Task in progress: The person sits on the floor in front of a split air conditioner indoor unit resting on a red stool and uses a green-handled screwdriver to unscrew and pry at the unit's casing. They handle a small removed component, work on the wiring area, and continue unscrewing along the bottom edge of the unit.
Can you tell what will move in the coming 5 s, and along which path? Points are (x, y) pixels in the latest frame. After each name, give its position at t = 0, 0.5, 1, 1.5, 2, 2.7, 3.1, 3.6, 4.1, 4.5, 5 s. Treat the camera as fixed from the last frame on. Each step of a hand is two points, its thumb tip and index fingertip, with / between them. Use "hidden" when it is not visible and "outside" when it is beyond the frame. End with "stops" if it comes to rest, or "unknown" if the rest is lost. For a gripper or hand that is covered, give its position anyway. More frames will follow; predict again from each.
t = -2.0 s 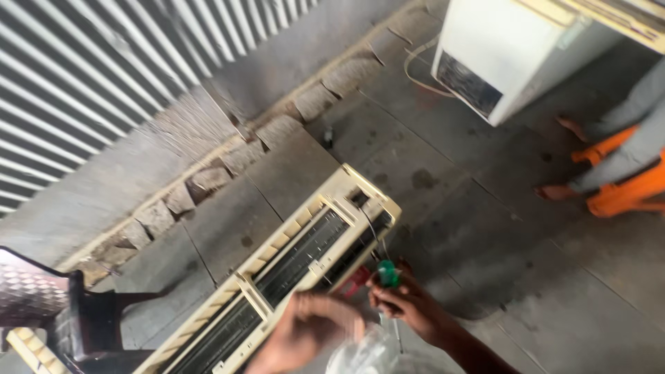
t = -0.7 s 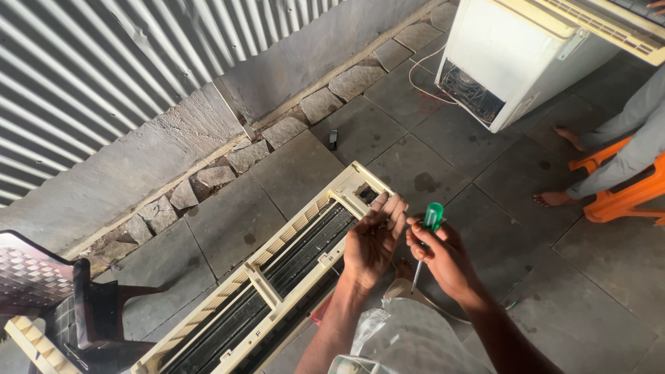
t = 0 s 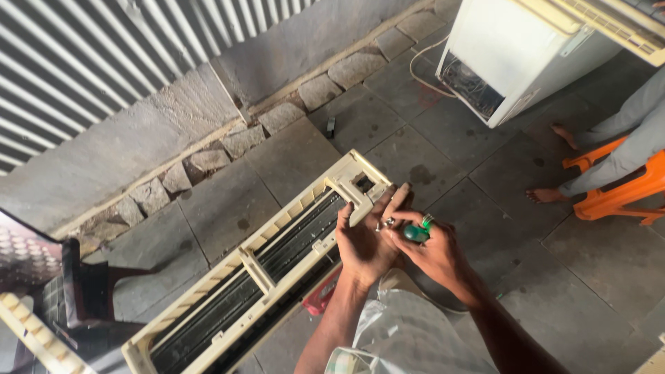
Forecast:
green-handled screwdriver: (417, 234) (417, 249) (408, 261) (438, 248) (416, 254) (424, 208) (404, 199) (410, 172) (409, 177) (407, 183) (403, 192)
small metal screws: (386, 223) (386, 224) (387, 228) (392, 236) (382, 240) hidden hidden hidden hidden hidden hidden
left hand: (349, 204)/(394, 187) (347, 206)/(394, 189) (351, 210)/(395, 192) (377, 227)/(393, 195) (347, 206)/(399, 192) (388, 216)/(409, 217) (393, 211)/(407, 208) (399, 173)/(415, 177) (399, 177)/(414, 177) (397, 182)/(413, 183) (392, 192)/(405, 192)
right hand: (391, 234)/(394, 214) (390, 240)/(396, 231) (384, 249)/(387, 236) (405, 242)/(406, 234) (391, 250)/(391, 237) (428, 206)/(419, 181) (398, 198)/(405, 160) outside/(316, 366) unknown

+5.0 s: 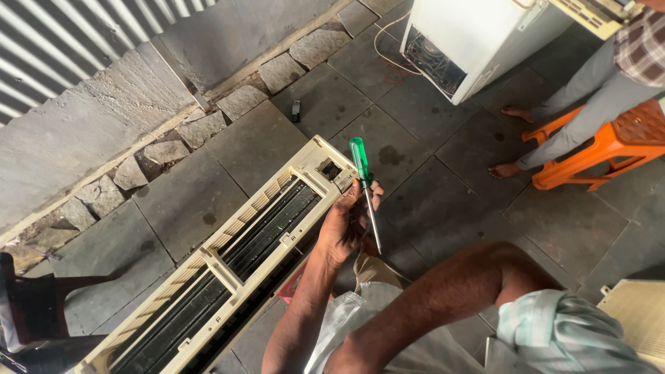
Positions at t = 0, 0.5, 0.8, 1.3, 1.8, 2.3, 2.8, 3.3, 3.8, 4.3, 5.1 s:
green-handled screwdriver: (365, 183) (364, 190) (363, 200) (360, 211) (357, 212) (355, 204) (355, 181) (366, 185) (361, 194) (365, 199) (363, 212)
small cream plastic screw covers: hidden hidden hidden hidden hidden (331, 348) (346, 271) (357, 219) (350, 228) (354, 233) (354, 245)
left hand: (354, 183)/(367, 182) (354, 189)/(371, 190) (352, 198)/(369, 200) (349, 209)/(366, 211) (345, 209)/(362, 206) (345, 208)/(360, 196) (337, 192)/(370, 181) (337, 188)/(368, 179) (311, 193)/(365, 184) (313, 197)/(369, 189) (315, 211)/(368, 198)
right hand: outside outside outside outside outside (343, 355)/(326, 355) (352, 239)/(339, 212) outside outside outside outside

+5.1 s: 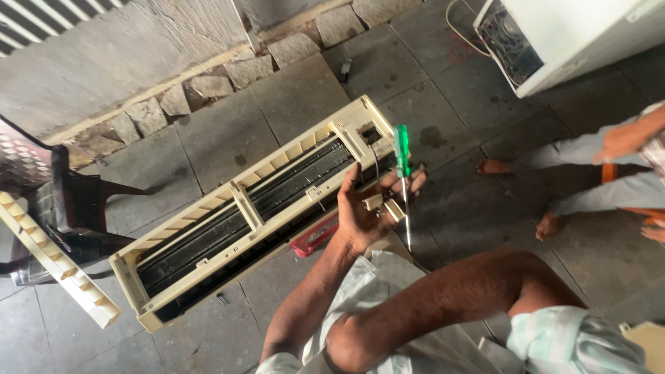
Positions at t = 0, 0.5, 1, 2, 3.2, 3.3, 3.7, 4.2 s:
green-handled screwdriver: (403, 175) (404, 172) (401, 175) (388, 161) (373, 142) (373, 141) (373, 151) (372, 153)
small metal screws: (380, 212) (379, 208) (377, 211) hidden (356, 197) (357, 194) (355, 202) (354, 208)
small cream plastic screw covers: (384, 206) (385, 203) (382, 205) (372, 199) (354, 183) (357, 184) (359, 189) (340, 198)
left hand: (354, 162)/(410, 162) (355, 157)/(412, 159) (353, 160)/(409, 160) (337, 156)/(395, 152) (343, 161)/(379, 145) (338, 158)/(383, 141) (331, 162)/(380, 145) (325, 164)/(378, 147)
right hand: (344, 360)/(340, 352) (348, 336)/(345, 329) (351, 332)/(349, 325) (367, 275)/(342, 282) (365, 218)/(364, 205) (355, 224)/(357, 209) (366, 216)/(368, 207) (362, 215)/(366, 205)

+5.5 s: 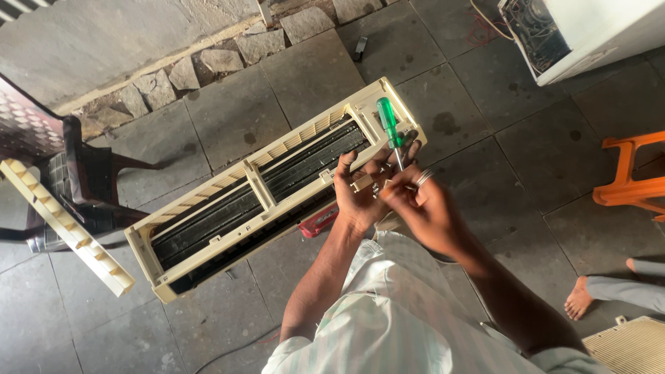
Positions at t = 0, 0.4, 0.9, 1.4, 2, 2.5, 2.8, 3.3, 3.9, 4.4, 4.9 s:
green-handled screwdriver: (394, 140) (392, 140) (397, 143) (389, 142) (368, 163) (361, 166) (358, 166) (372, 162) (375, 165) (368, 164) (343, 188)
small metal screws: (375, 191) (375, 189) (378, 190) (372, 195) (412, 184) (405, 181) (405, 183) hidden hidden hidden (388, 174)
small cream plastic screw covers: (365, 183) (377, 184) (377, 177) (372, 179) (355, 195) (349, 200) (349, 200) (351, 204) (359, 198) (353, 197) (335, 209)
left hand: (346, 151)/(402, 135) (347, 152)/(400, 132) (352, 153)/(399, 140) (344, 158)/(396, 137) (330, 175)/(370, 162) (324, 180)/(364, 165) (324, 180)/(362, 166) (335, 176)/(378, 163) (339, 176)/(380, 159) (333, 175)/(372, 162) (333, 187)/(354, 175)
right hand: (389, 193)/(389, 187) (399, 192)/(397, 179) (392, 183)/(394, 171) (403, 177)/(395, 179) (455, 143)/(390, 147) (463, 141)/(386, 141) (415, 171)/(384, 148) (374, 198)/(359, 198) (374, 200)/(373, 201) (384, 180)/(372, 182) (401, 162)/(392, 171)

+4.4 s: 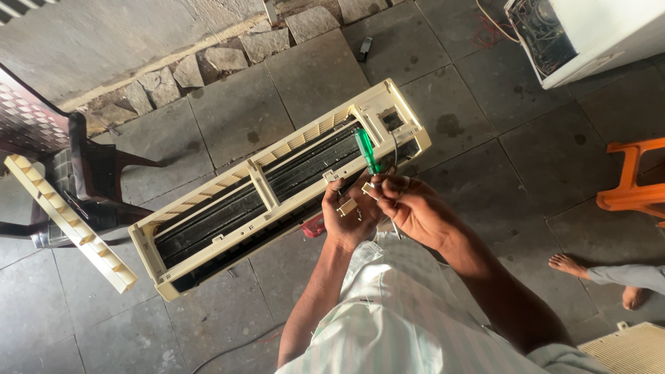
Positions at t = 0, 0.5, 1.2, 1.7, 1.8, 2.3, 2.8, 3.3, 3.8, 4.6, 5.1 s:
green-handled screwdriver: (372, 166) (347, 189) (333, 203) (370, 148) (373, 138) (393, 121) stops
small metal screws: hidden (394, 178) (388, 214) (415, 175) (422, 161) (460, 111) (440, 93) (373, 106) (332, 163) (319, 195) (317, 200)
small cream plastic screw covers: (357, 199) (340, 211) hidden hidden hidden hidden hidden (356, 116) (316, 168) (294, 205) (298, 207)
left hand: (338, 178)/(377, 165) (338, 190)/(359, 177) (322, 196)/(338, 203) (371, 127)/(381, 145) (381, 110)/(383, 127) (405, 91)/(395, 101) (384, 76)/(398, 74) (339, 103)/(354, 87) (294, 155)/(318, 139) (269, 187)/(300, 169) (269, 190)/(302, 169)
right hand: (390, 183)/(378, 185) (407, 166)/(398, 175) (394, 212)/(387, 213) (417, 172)/(415, 178) (426, 158)/(425, 165) (462, 110)/(460, 116) (439, 87)/(438, 94) (384, 100)/(369, 101) (344, 164)/(330, 158) (321, 213)/(315, 186) (315, 212)/(312, 188)

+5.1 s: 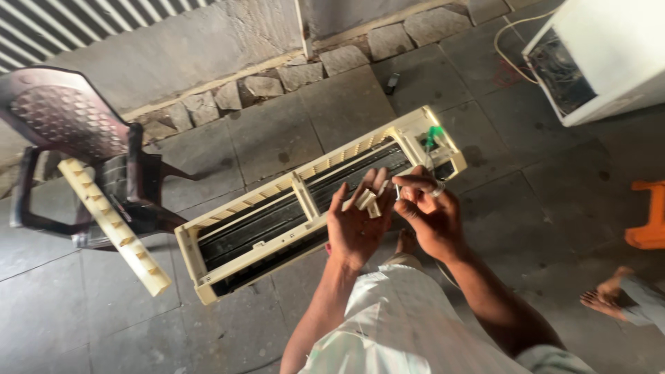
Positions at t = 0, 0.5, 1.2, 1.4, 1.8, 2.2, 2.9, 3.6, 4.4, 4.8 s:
small metal screws: (398, 191) (389, 196) (422, 209) (447, 204) (472, 213) (495, 179) (501, 147) (479, 208) (458, 243) (419, 252)
small cream plastic screw covers: (369, 203) (377, 202) (386, 206) (400, 200) (413, 192) (435, 187) (463, 178) (458, 236) (426, 266) (418, 269)
left hand: (344, 185)/(374, 169) (362, 195)/(387, 173) (374, 193)/(396, 181) (386, 186)/(409, 174) (410, 182)/(423, 171) (436, 151)/(444, 162) (472, 164)/(478, 137) (445, 217)/(456, 187) (411, 253)/(417, 209) (405, 260)/(413, 219)
right hand: (395, 203)/(394, 180) (400, 196)/(385, 192) (444, 182)/(418, 185) (462, 184)/(447, 177) (475, 194)/(468, 182) (494, 181)/(484, 158) (503, 150)/(493, 137) (481, 214)/(472, 205) (450, 242)/(436, 236) (428, 253)/(421, 244)

